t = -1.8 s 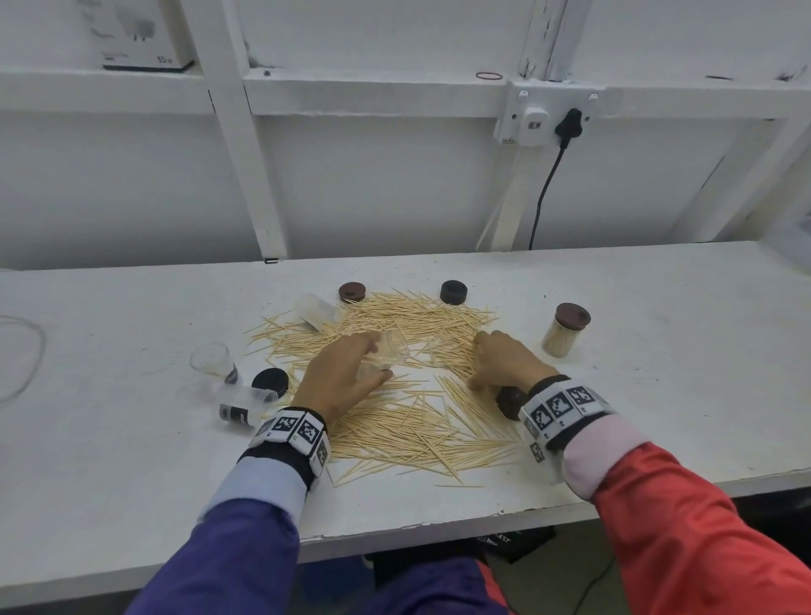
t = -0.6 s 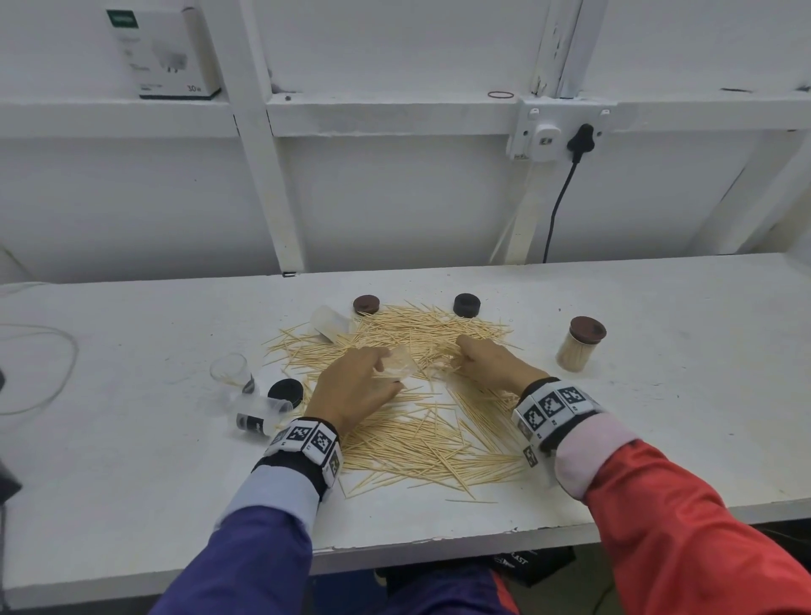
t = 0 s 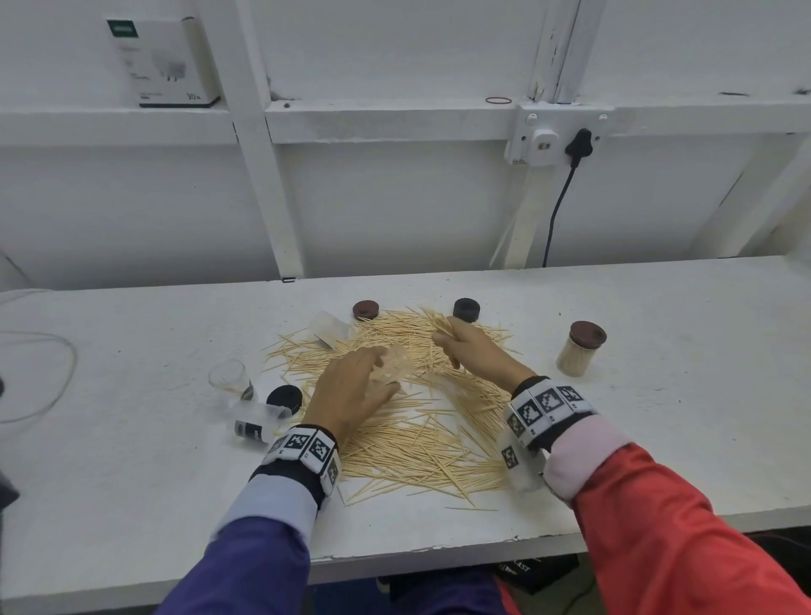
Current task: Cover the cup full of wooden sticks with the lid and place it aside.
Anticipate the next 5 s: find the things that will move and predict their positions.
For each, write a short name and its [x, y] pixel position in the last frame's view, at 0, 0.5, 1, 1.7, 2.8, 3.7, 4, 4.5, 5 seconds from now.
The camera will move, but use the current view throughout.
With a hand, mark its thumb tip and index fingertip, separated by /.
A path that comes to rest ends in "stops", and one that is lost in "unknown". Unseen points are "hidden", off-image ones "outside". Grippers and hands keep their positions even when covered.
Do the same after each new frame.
clear plastic cup: [390, 365] [398, 362] [385, 361] [384, 360] [379, 353] [386, 360] stops
bunch of wooden toothpicks: [444, 330] [433, 305] [404, 322] [392, 348] hidden hidden hidden hidden hidden
left hand: [400, 383]/[386, 353] [405, 381]/[392, 347] [399, 372]/[382, 343] [396, 371]/[380, 338] [384, 379]/[369, 332] [390, 377]/[379, 345] [390, 378]/[378, 347] stops
right hand: [433, 333]/[440, 344] [424, 294]/[412, 304] [391, 318]/[374, 324] [398, 333]/[385, 317] [389, 355]/[394, 336] [462, 414]/[480, 368] [451, 401]/[468, 361] [447, 389]/[464, 382] [461, 369]/[456, 364]

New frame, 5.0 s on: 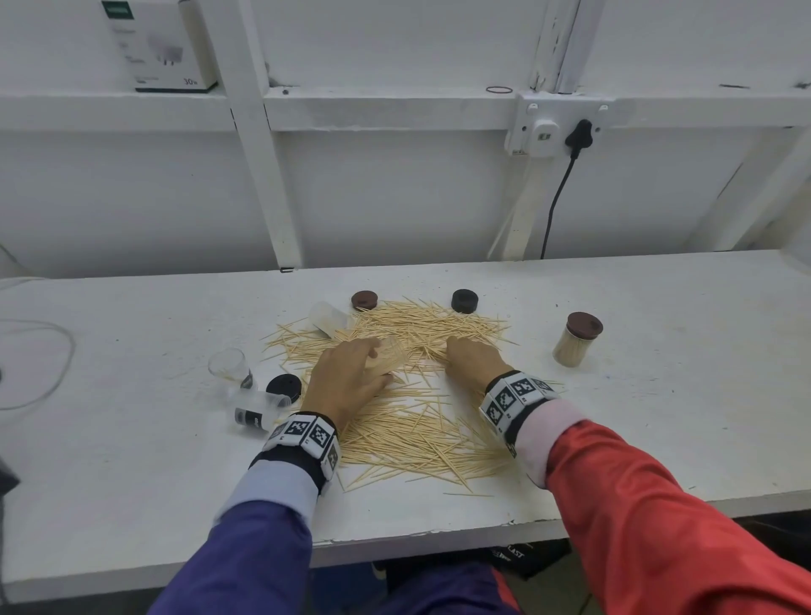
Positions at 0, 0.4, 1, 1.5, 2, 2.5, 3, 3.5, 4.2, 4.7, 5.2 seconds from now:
bunch of wooden toothpicks: [441, 355] [441, 347] [432, 308] [428, 305] [401, 316] [395, 343] [394, 345] [399, 351] [398, 342] hidden hidden
left hand: [390, 373]/[378, 341] [392, 375]/[380, 344] [391, 371]/[380, 338] [398, 372]/[386, 338] [396, 367]/[382, 336] [396, 367]/[382, 336] [397, 367]/[385, 333] [401, 374]/[391, 339] [396, 365]/[384, 332] [387, 365]/[378, 331] [384, 372]/[375, 324]
right hand: [459, 359]/[454, 354] [456, 355]/[454, 353] [430, 311]/[430, 319] [421, 299]/[415, 303] [392, 316]/[378, 316] [403, 324]/[388, 321] [405, 315]/[384, 315] [402, 312]/[387, 315] [416, 317]/[395, 314] [389, 333]/[382, 329] [395, 361]/[399, 337]

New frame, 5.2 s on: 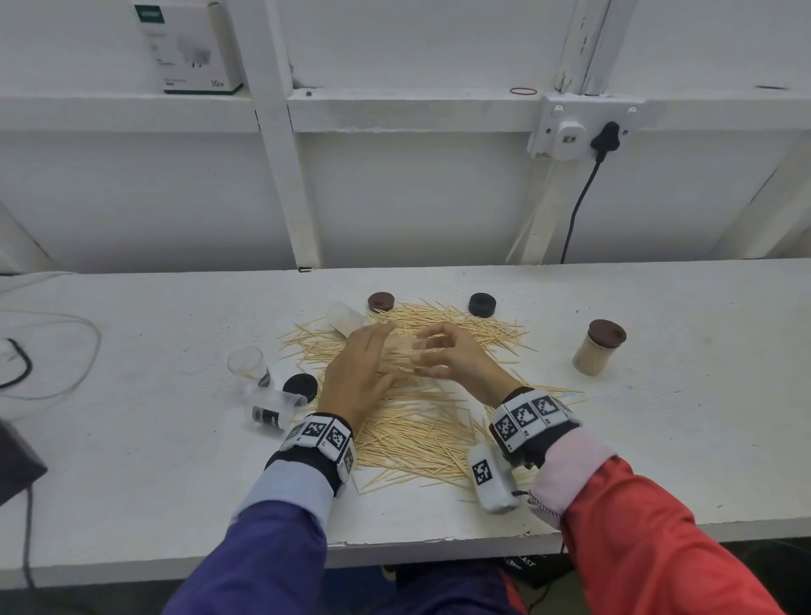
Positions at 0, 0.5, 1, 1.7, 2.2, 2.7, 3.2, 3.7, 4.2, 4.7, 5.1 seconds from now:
bunch of wooden toothpicks: hidden hidden hidden hidden [440, 350] [438, 349] [440, 352] [439, 344] [429, 346] [416, 346] [414, 341]
right hand: [412, 364]/[416, 340] [443, 330]/[448, 317] [446, 367]/[464, 332] [459, 352]/[460, 345] [442, 353]/[449, 344] [449, 350]/[451, 348] [449, 348]/[455, 341] [444, 339]/[450, 345] [451, 348]/[445, 353] [431, 345]/[427, 351] [417, 350]/[416, 335]

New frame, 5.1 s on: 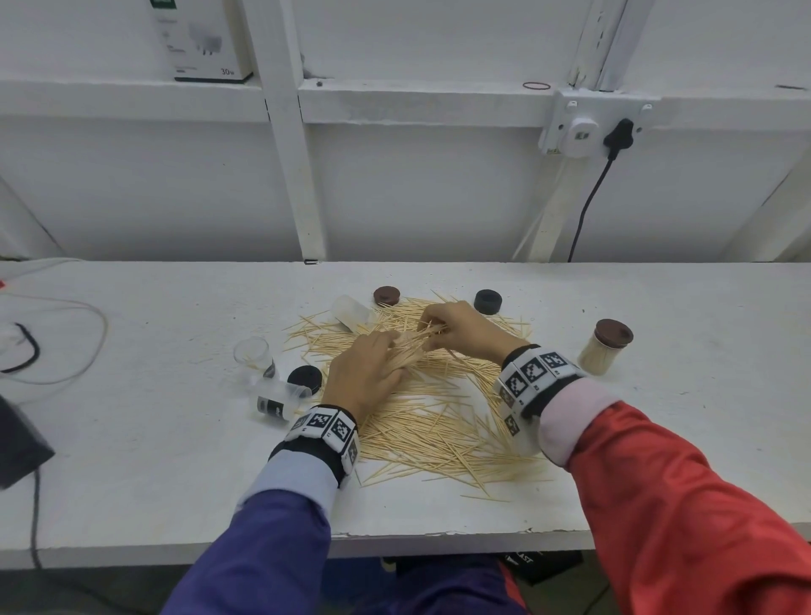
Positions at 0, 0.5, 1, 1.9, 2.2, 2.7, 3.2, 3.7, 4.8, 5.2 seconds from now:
right hand: [422, 345]/[421, 330] [412, 349]/[411, 335] [419, 338]/[417, 330] [411, 331]/[416, 335] [422, 360]/[417, 337] [426, 338]/[421, 335] [411, 332]/[412, 328] [416, 314]/[417, 310] [425, 338]/[422, 331] [428, 330]/[422, 318]

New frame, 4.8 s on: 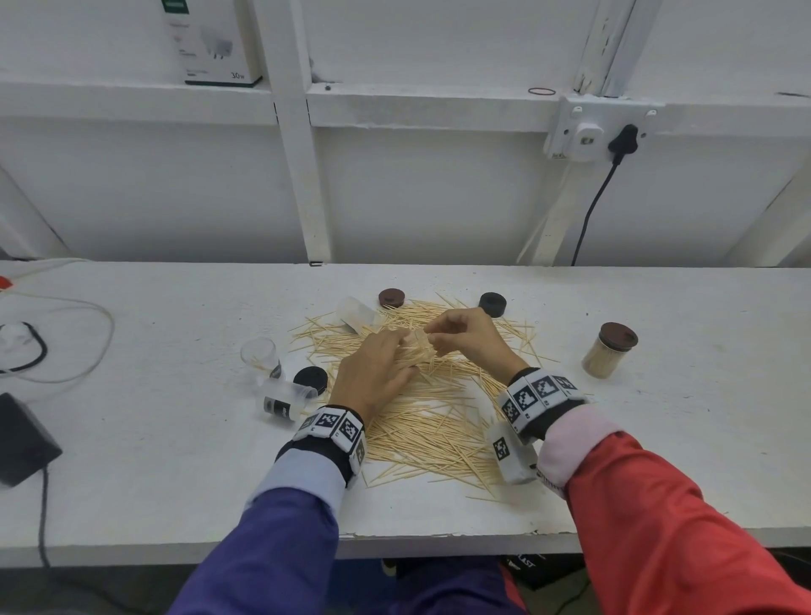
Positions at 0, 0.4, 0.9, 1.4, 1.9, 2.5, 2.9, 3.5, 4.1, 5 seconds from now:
clear plastic cup: [412, 349] [411, 350] [408, 339] [407, 349] [403, 343] [399, 349] [390, 346] [386, 340] [384, 332] [399, 351]
left hand: [417, 367]/[405, 330] [416, 367]/[406, 332] [410, 364]/[396, 314] [409, 366]/[403, 334] [405, 357]/[391, 327] [403, 360]/[388, 330] [391, 357]/[379, 330] [390, 353]/[374, 325] [387, 348]/[369, 321] [404, 361]/[394, 330]
right hand: [431, 339]/[428, 333] [434, 331]/[428, 319] [422, 358]/[425, 324] [419, 356]/[418, 333] [430, 379]/[440, 349] [449, 356]/[447, 354] [457, 349]/[444, 341] [458, 346]/[438, 339] [452, 347]/[435, 343] [450, 359]/[432, 350]

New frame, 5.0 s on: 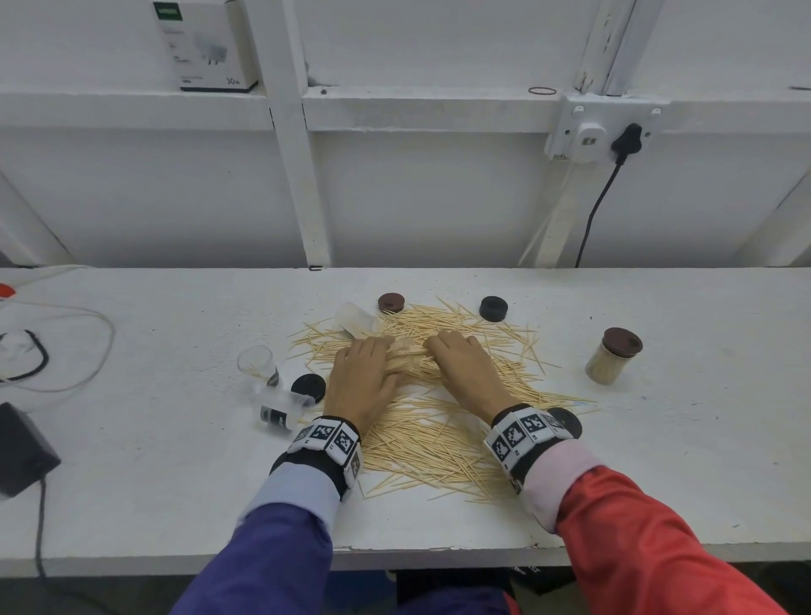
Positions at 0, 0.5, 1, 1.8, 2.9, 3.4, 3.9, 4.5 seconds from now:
right hand: [450, 365]/[431, 357] [444, 364]/[416, 329] [431, 359]/[425, 342] [446, 372]/[410, 318] [440, 365]/[415, 330] [434, 351]/[426, 338] [428, 351]/[422, 341] [427, 378]/[426, 362]

